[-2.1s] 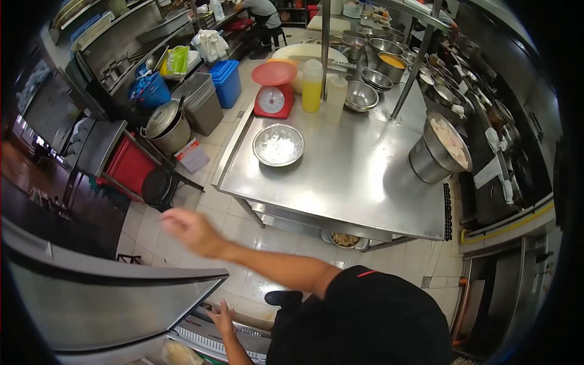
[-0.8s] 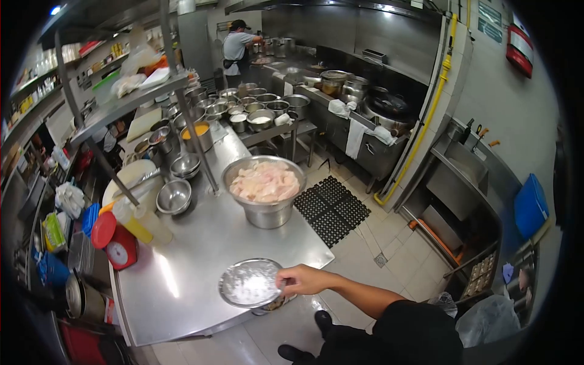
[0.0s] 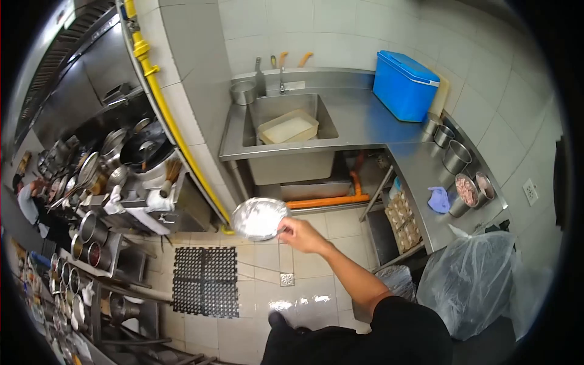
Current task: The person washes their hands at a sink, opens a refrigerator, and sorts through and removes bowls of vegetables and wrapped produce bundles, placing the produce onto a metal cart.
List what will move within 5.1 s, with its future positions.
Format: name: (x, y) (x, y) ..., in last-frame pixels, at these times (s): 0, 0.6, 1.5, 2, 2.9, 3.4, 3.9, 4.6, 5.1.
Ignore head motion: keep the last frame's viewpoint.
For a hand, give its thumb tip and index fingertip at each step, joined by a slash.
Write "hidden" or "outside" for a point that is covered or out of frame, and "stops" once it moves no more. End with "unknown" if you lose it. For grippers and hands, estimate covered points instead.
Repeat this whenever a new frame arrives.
small steel bowl: (260, 219) (295, 120) (293, 112) (293, 112) (293, 112) hidden hidden hidden hidden
left hand: (217, 344)/(209, 347) (215, 206)/(209, 204) (239, 178)/(233, 182) (279, 88)/(278, 89) (273, 101)/(274, 103) (264, 252)/(265, 258) outside outside outside
right hand: (279, 236)/(281, 231) (299, 120)/(302, 119) (296, 86)/(295, 91) (275, 104)/(271, 99) (284, 97)/(285, 92) (227, 168)/(230, 172) outside outside outside

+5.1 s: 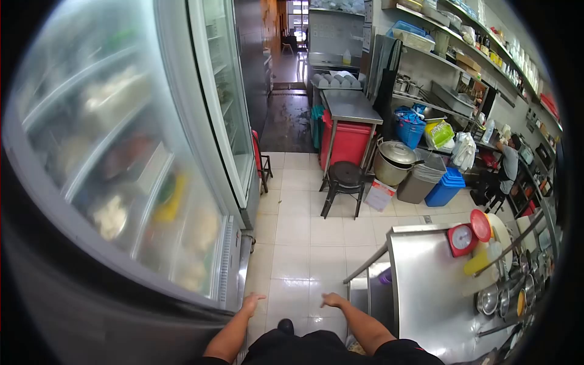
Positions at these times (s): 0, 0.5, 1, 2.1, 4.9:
clear glass refrigerator door: (222, 91) (222, 91) (222, 91) (220, 74) (219, 60)
left hand: (253, 293)/(261, 296) (246, 183)/(231, 182) (234, 130)/(217, 134) (295, 174)/(285, 188) (294, 184)/(289, 193)
right hand: (318, 299)/(320, 306) (323, 237)/(325, 240) (307, 169)/(308, 168) (248, 86)/(243, 95) (203, 65)/(205, 55)

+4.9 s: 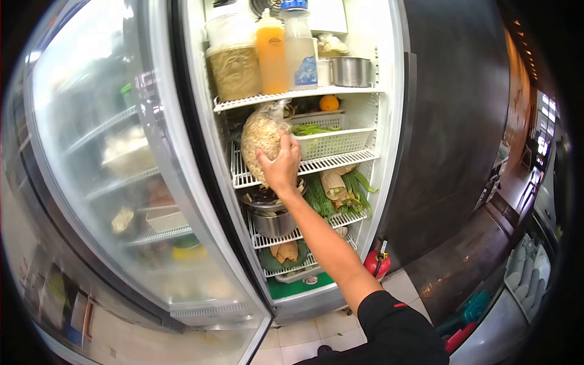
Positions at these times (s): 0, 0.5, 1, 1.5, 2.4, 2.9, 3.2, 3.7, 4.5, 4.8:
clear bag of bean sprouts: (263, 141) (246, 134) (254, 135) (246, 143) (245, 148) (243, 147) (251, 145) (256, 149) (247, 143) (250, 146)
long paper-wrapped bundle of green stalks: (288, 110) (288, 110) (274, 112) (264, 114) (265, 120) (290, 120) (292, 131) (312, 146) (391, 185) (466, 238)
left hand: outside/(256, 364) (270, 197)/(243, 174) (276, 153)/(272, 120) (265, 145)/(246, 126) (268, 127)/(249, 122) (246, 132)/(246, 125) (255, 127)/(250, 119) (251, 139)/(253, 132) (260, 166)/(256, 143) (282, 231)/(275, 216)
right hand: (262, 152)/(285, 131) (252, 155)/(259, 129) (264, 112)/(269, 108) (268, 108)/(272, 96) (261, 99)/(265, 94) (294, 99)/(290, 106) (294, 108)/(290, 112) (339, 128)/(329, 128) (440, 236)/(433, 226) (468, 269)/(462, 259)

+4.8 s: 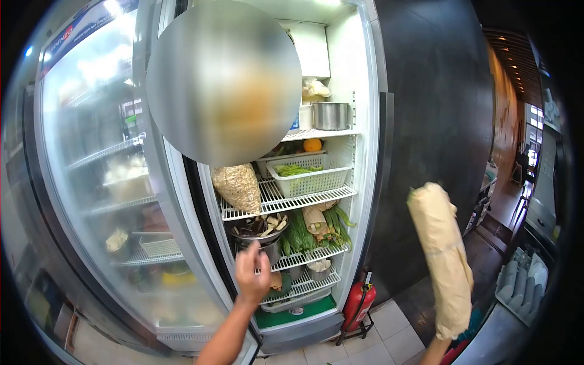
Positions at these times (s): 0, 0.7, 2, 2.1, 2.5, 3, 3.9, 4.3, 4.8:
clear glass refrigerator door: (105, 251) (105, 251) (122, 292) (125, 295) (181, 289) stops
steel colander of cut eggplant nested in a pot: (259, 234) (259, 234) (259, 234) (259, 234) (259, 234) (259, 234) (268, 244) (293, 281) (300, 308)
left hand: (263, 257)/(256, 243) outside/(328, 357) outside outside outside/(278, 362) (258, 274)/(256, 275) (254, 263)/(256, 261) (276, 311)/(272, 305) (292, 335)/(286, 331)

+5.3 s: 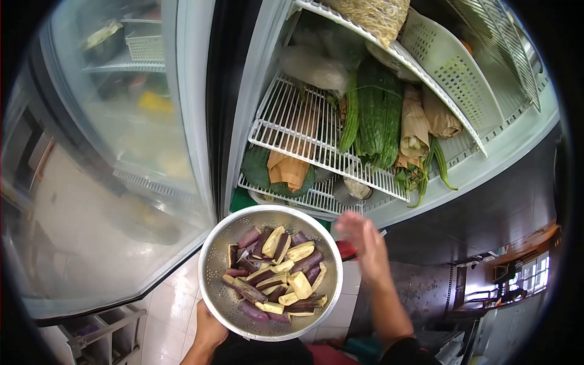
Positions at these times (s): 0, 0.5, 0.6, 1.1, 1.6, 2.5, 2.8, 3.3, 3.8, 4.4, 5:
steel colander of cut eggplant nested in a pot: (270, 273) (264, 276) (264, 276) (254, 278) (247, 278) (241, 275) (240, 274) (242, 274) (237, 275) (234, 272) (250, 256)
left hand: (238, 302)/(233, 288) (232, 307)/(229, 298) (232, 304)/(231, 298) (229, 308)/(227, 300) (225, 309)/(222, 299) (221, 306)/(220, 299) (219, 304)/(219, 299) (226, 302)/(225, 299) (217, 303)/(218, 300) (213, 302)/(212, 293) (215, 297)/(212, 275)
right hand: (370, 222)/(346, 213) (314, 36)/(322, 18) (315, 36)/(322, 18) (311, 74)/(313, 59) (305, 42)/(325, 22) (329, 40)/(334, 26) (334, 28)/(343, 13) (322, 70)/(328, 61) (333, 57)/(344, 42) (324, 67)/(332, 56) (366, 235)/(312, 220)

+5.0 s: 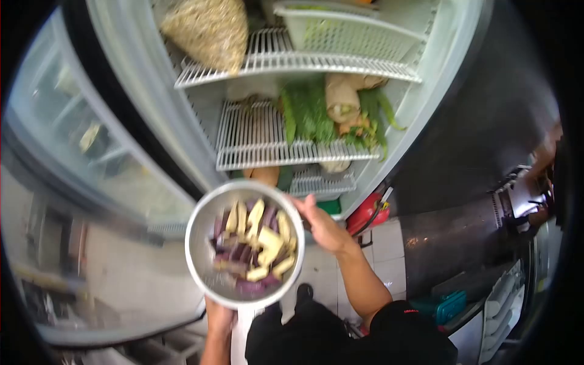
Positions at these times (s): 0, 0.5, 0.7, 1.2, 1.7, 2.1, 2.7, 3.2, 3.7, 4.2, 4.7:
steel colander of cut eggplant nested in a pot: (245, 245) (243, 183) (245, 162) (241, 123) (241, 112) stops
left hand: (234, 284)/(229, 270) (213, 229)/(219, 214) (217, 203)/(227, 193) (213, 158)/(225, 153) (210, 133)/(219, 130) (222, 156)/(227, 160) (305, 176)/(300, 168) (305, 167)/(298, 155) (302, 263)/(300, 264) (257, 323)/(247, 316) (334, 244)/(343, 228)
right hand: (310, 197)/(277, 202) (340, 152)/(281, 148) (341, 127)/(282, 124) (323, 93)/(295, 94) (307, 90)/(284, 96) (307, 129)/(305, 119) (354, 72)/(365, 64) (373, 90)/(393, 79) (329, 288)/(336, 287) (311, 319)/(312, 321) (326, 309)/(328, 310)

